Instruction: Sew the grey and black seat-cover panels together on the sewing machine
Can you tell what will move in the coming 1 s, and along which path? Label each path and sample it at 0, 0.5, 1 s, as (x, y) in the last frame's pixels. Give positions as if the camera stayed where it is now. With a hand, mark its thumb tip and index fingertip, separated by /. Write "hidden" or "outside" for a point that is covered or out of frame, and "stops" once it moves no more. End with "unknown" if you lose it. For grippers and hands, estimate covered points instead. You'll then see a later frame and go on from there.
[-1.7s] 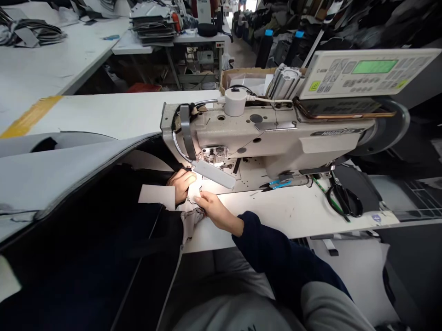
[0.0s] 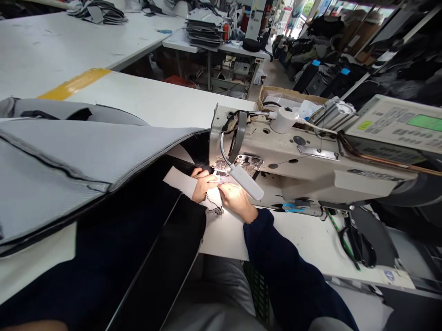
right hand: (223, 192)/(218, 192) (220, 194)/(214, 191) (218, 201)/(212, 195)

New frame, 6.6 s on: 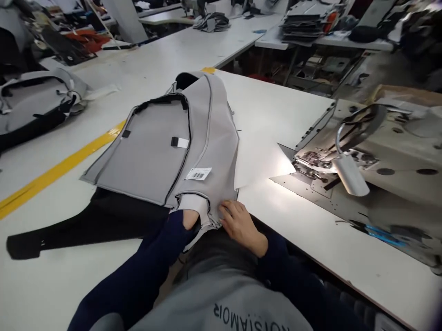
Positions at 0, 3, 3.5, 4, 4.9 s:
grey and black seat cover: (166, 161) (204, 165) (200, 166) (158, 150) (159, 155)

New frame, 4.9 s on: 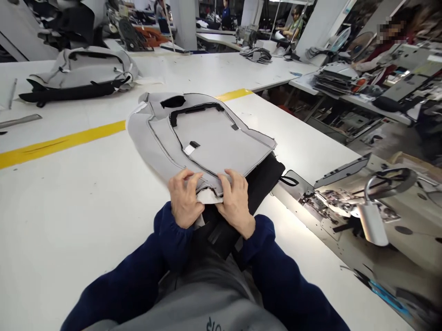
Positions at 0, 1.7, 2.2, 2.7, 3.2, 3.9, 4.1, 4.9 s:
grey and black seat cover: (206, 152) (218, 156) (208, 155) (206, 154) (210, 158) (210, 160) (212, 161) (214, 159)
blue thread snips: (382, 293) (382, 293) (382, 293) (382, 293) (382, 293) (335, 258) (323, 250) (249, 213)
left hand: (202, 190)/(205, 173) (210, 208)/(211, 202) (205, 200)/(205, 207) (231, 204)/(230, 199) (222, 197)/(220, 200) (229, 205)/(225, 209) (230, 204)/(225, 208) (234, 194)/(228, 199)
right hand: (215, 193)/(217, 176) (220, 207)/(217, 195) (245, 208)/(235, 193) (243, 207)/(235, 196) (263, 218)/(262, 207) (359, 277)/(352, 273) (321, 254)/(313, 244) (242, 213)/(244, 210)

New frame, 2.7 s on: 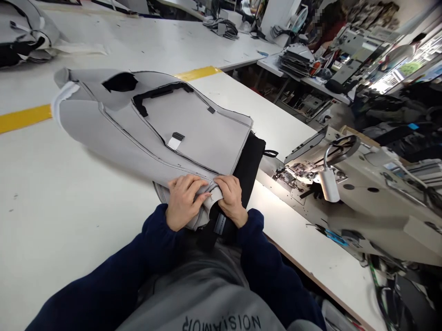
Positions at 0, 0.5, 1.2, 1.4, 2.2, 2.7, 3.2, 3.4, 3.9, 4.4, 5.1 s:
grey and black seat cover: (173, 138) (178, 143) (178, 144) (181, 145) (184, 143) (183, 142) (183, 142) (184, 141) (181, 144) (182, 145) (173, 142)
blue thread snips: (334, 236) (334, 236) (302, 219) (294, 215) (228, 196) (230, 197) (222, 185) (235, 189) (214, 193) (220, 191) (216, 197)
left hand: (209, 190)/(208, 184) (198, 184)/(196, 188) (207, 191)/(203, 196) (208, 190)/(204, 195) (211, 179)/(206, 185) (218, 191)/(212, 191) (220, 184)/(213, 186) (218, 195)/(206, 185) (207, 206)/(201, 199) (204, 198)/(204, 198) (204, 195)/(204, 196)
right hand: (222, 191)/(213, 181) (242, 198)/(241, 188) (319, 229)/(314, 227) (292, 218)/(286, 211) (221, 196)/(224, 194) (230, 200)/(229, 195) (216, 192)/(220, 196) (227, 190)/(229, 187) (216, 196)/(210, 193) (219, 193)/(216, 186) (213, 201)/(216, 191)

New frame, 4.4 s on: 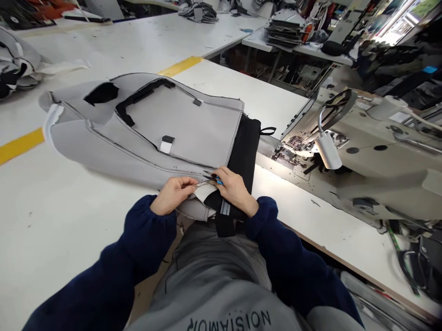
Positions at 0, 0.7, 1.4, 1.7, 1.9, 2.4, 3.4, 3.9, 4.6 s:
grey and black seat cover: (166, 138) (155, 136) (155, 136) (156, 135) (154, 134) (154, 135) (168, 136) (149, 130) (142, 130)
blue thread snips: (215, 179) (211, 185) (212, 181) (209, 185) (208, 186) (210, 185) (311, 194) stops
left hand: (199, 188)/(200, 187) (196, 184)/(197, 185) (195, 181)/(192, 175) (194, 181)/(190, 175) (194, 183)/(190, 176) (193, 180)/(188, 175) (207, 196)/(211, 176) (143, 184)/(134, 177) (158, 159)/(162, 173)
right hand: (214, 180)/(211, 174) (207, 189)/(210, 179) (211, 187)/(210, 176) (201, 190)/(206, 183) (200, 190)/(205, 185) (200, 187)/(205, 186) (213, 196)/(206, 175) (162, 165)/(149, 161) (162, 155)/(174, 162)

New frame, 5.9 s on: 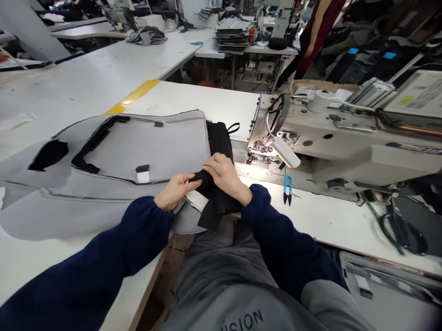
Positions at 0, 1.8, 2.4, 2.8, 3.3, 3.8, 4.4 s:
grey and black seat cover: (128, 170) (62, 191) (24, 205) (88, 199) (116, 196) (133, 181) (155, 168)
left hand: (206, 181)/(206, 181) (143, 208)/(140, 223) (142, 207)/(135, 195) unknown

